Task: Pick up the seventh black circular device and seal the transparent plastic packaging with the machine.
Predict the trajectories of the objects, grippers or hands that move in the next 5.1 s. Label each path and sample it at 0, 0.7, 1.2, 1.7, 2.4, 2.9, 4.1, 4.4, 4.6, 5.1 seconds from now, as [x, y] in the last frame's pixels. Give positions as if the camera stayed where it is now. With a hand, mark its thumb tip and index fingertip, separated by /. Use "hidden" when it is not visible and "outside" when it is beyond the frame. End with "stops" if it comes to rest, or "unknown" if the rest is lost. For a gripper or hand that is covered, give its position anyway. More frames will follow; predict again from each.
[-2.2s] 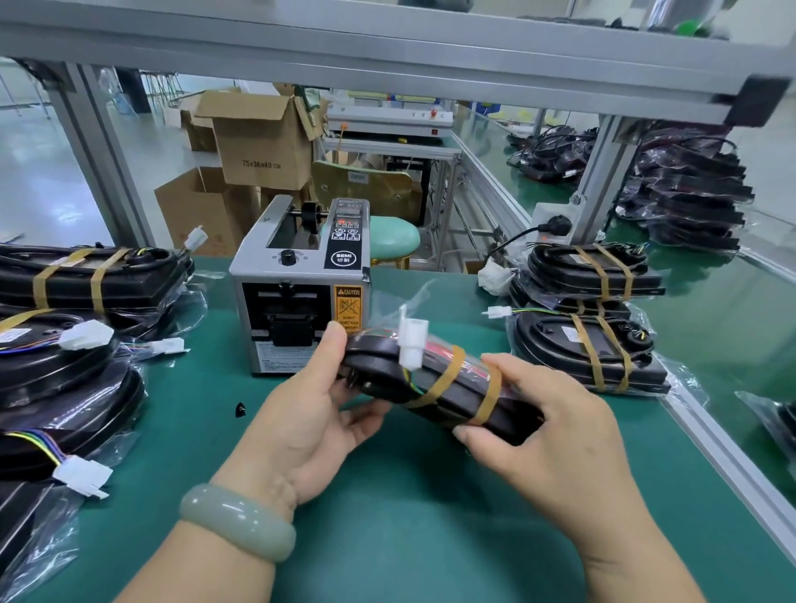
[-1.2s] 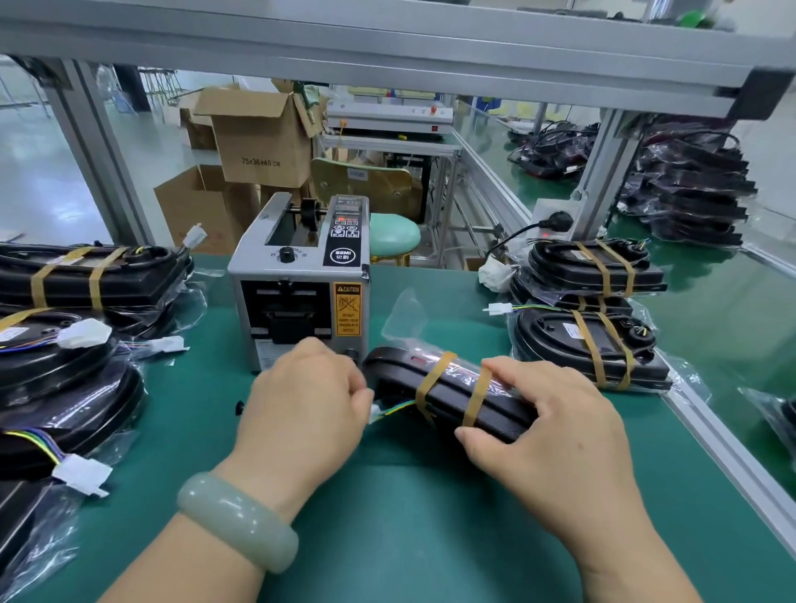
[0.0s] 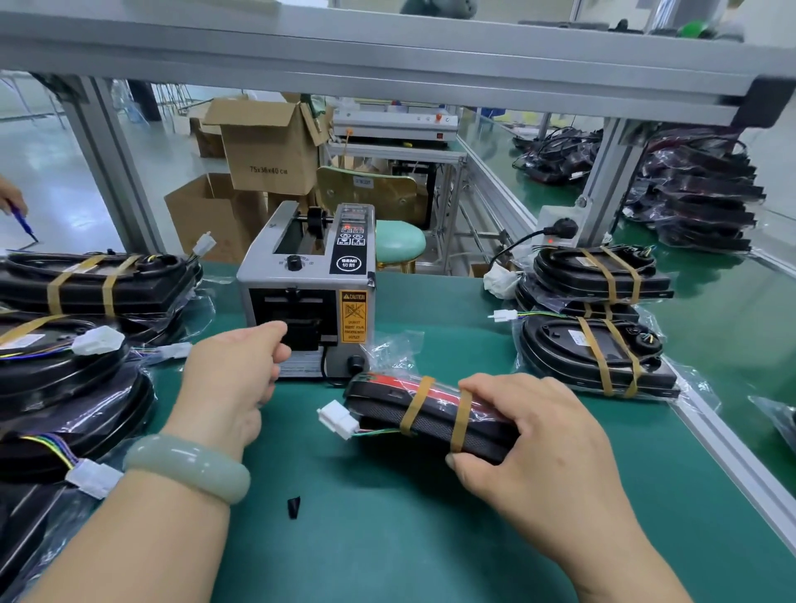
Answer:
left hand: [283, 322]/[282, 333] [296, 314]/[296, 318] [293, 307]/[293, 313] [296, 314]/[300, 317] [298, 310]/[298, 319] [369, 376]/[386, 391] [376, 375]/[394, 403] [372, 374]/[392, 402] [375, 371]/[399, 390] [378, 372]/[397, 392]
right hand: [456, 466]/[455, 404] [455, 467]/[454, 408] [456, 466]/[455, 406] [453, 468]/[455, 407] [454, 468]/[457, 406] [449, 470]/[453, 409] [437, 463]/[448, 407] stops

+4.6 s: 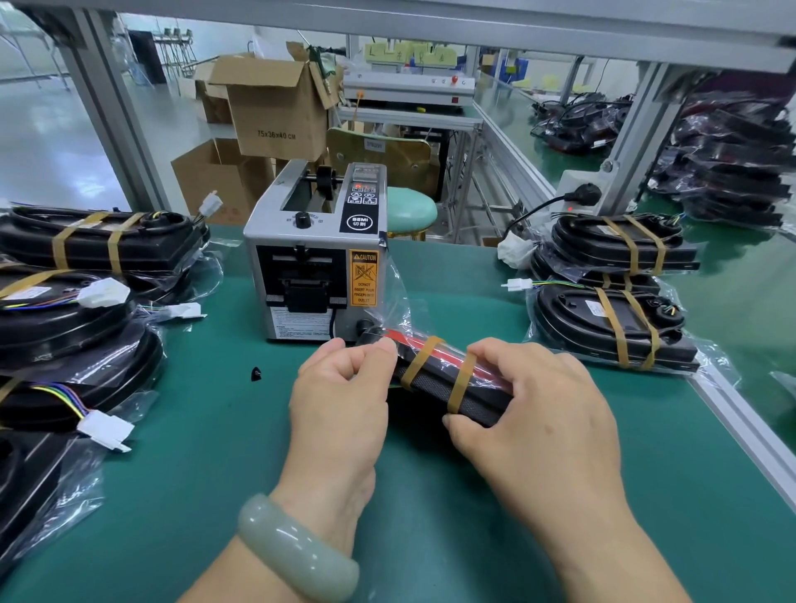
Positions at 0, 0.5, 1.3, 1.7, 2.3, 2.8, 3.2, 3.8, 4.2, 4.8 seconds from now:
black oval device with red lens in plastic bag: [433, 375] [433, 374] [433, 373] [440, 376] [458, 360] [499, 348] [501, 350] [495, 353] [501, 347] [481, 363]
small piece of black tape: hidden hidden hidden hidden hidden hidden hidden hidden [375, 304] [480, 338]
left hand: [386, 332]/[410, 351] [389, 333]/[408, 354] [384, 320]/[373, 310] [380, 304]/[397, 315] [392, 323]/[393, 319] [306, 280]/[308, 289] [303, 275]/[309, 280] [300, 270]/[304, 277] [367, 296]/[364, 308] [469, 331]/[456, 352]
right hand: [446, 421]/[459, 368] [447, 419]/[459, 368] [445, 420]/[457, 368] [449, 424]/[462, 370] [474, 426]/[488, 345] [498, 397]/[518, 326] [502, 398]/[520, 333] [502, 405]/[514, 340] [490, 398]/[573, 247] [480, 414]/[484, 317]

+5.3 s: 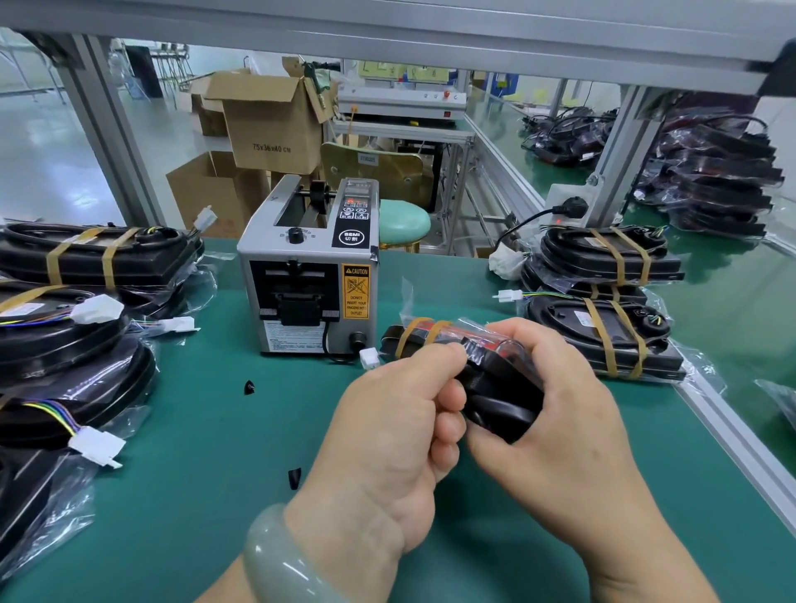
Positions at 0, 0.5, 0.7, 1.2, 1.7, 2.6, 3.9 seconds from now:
black oval device with red lens in plastic bag: [470, 375] [469, 374] [460, 375] [463, 373] [458, 371] [415, 383] [416, 346]
left hand: [468, 352]/[456, 367] [472, 353]/[458, 364] [465, 357]/[454, 368] [470, 324]/[453, 346] [456, 322]/[438, 363] [396, 326]/[424, 335] [228, 283]/[241, 284]
right hand: [468, 424]/[472, 338] [455, 424]/[467, 338] [450, 423]/[465, 339] [462, 422]/[471, 338] [461, 424]/[462, 336] [404, 489]/[418, 388] [487, 389]/[474, 340]

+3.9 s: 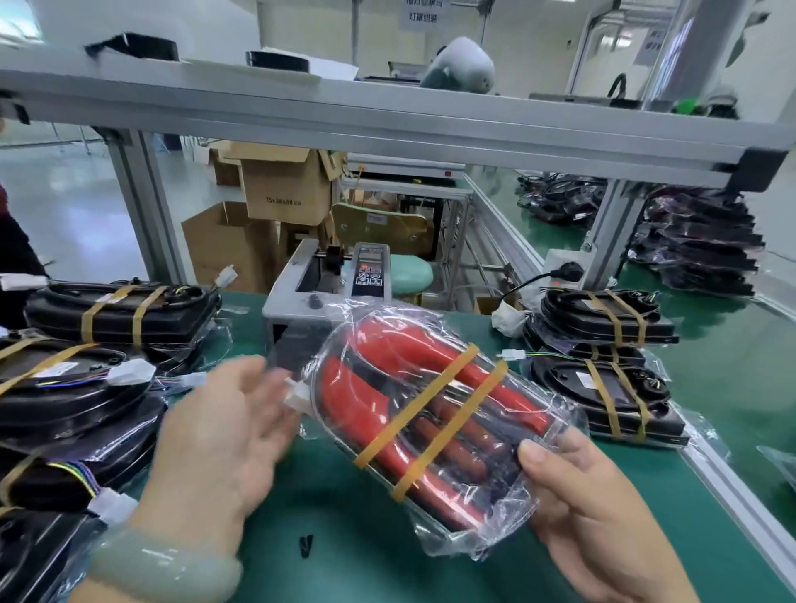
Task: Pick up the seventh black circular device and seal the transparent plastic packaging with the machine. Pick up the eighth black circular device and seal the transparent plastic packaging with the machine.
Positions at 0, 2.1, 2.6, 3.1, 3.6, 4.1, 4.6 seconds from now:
black oval device with red lens in plastic bag: [435, 420] hidden hidden [30, 490] stops
black oval device with red lens in plastic bag: [607, 398] [607, 398] [607, 398] [607, 398] [590, 398] [537, 430] [463, 440]
right hand: [500, 460]/[484, 407] [417, 518]/[408, 498] [427, 514]/[416, 496] [578, 399]/[621, 380] [605, 389]/[655, 407] [554, 452]/[577, 354] [457, 515]/[472, 394]

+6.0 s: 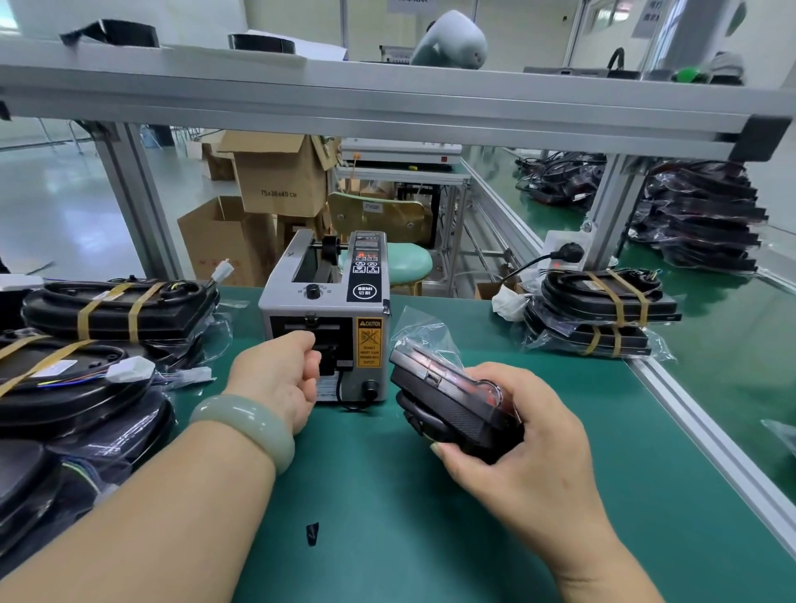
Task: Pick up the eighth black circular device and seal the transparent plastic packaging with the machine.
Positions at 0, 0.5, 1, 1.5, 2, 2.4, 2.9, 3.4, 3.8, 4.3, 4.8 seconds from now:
black oval device with red lens in plastic bag: [455, 400] [472, 385] [464, 398] [464, 404] [465, 412] [466, 414] [467, 415] [466, 413] [466, 409] [468, 410] [459, 425]
small piece of black tape: hidden hidden hidden [310, 339] [371, 360] [441, 384] [444, 381] [444, 380] [446, 374] hidden hidden
left hand: [311, 335]/[312, 342] [305, 351]/[298, 360] [310, 340]/[314, 340] [302, 340]/[304, 345] [408, 349]/[427, 355] [427, 368]/[441, 388] [430, 363]/[452, 402] [431, 364]/[446, 398] [425, 360]/[408, 352] [465, 356]/[436, 350] [392, 355]/[411, 367]
right hand: [439, 442]/[462, 374] [447, 434]/[482, 367] [436, 442]/[473, 369] [437, 445]/[473, 373] [437, 451]/[467, 375] [437, 452]/[467, 379] [437, 451]/[471, 376] [436, 447]/[472, 376] [439, 446]/[476, 380] [435, 455]/[474, 380] [464, 504]/[486, 346]

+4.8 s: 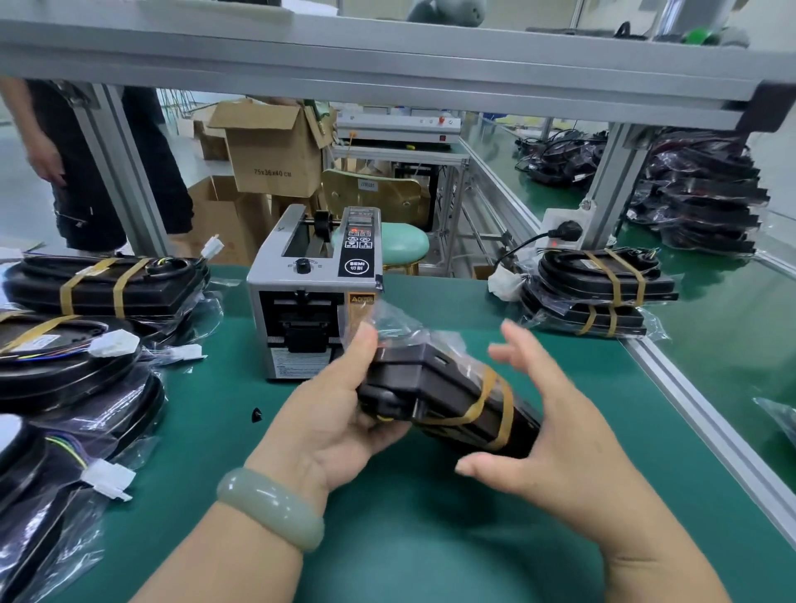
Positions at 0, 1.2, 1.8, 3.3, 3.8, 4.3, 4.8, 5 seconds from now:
left hand: [383, 330]/[404, 344] [302, 311]/[304, 317] [307, 314]/[309, 319] [388, 337]/[409, 350] [387, 340]/[402, 358] [391, 340]/[405, 354] [394, 342]/[384, 342] [394, 348]/[393, 338]
right hand: [454, 478]/[480, 321] [445, 440]/[474, 382] [447, 440]/[475, 383] [432, 441]/[460, 390] [432, 443]/[458, 392] [432, 441]/[458, 392] [429, 441]/[457, 396] [435, 443]/[460, 400]

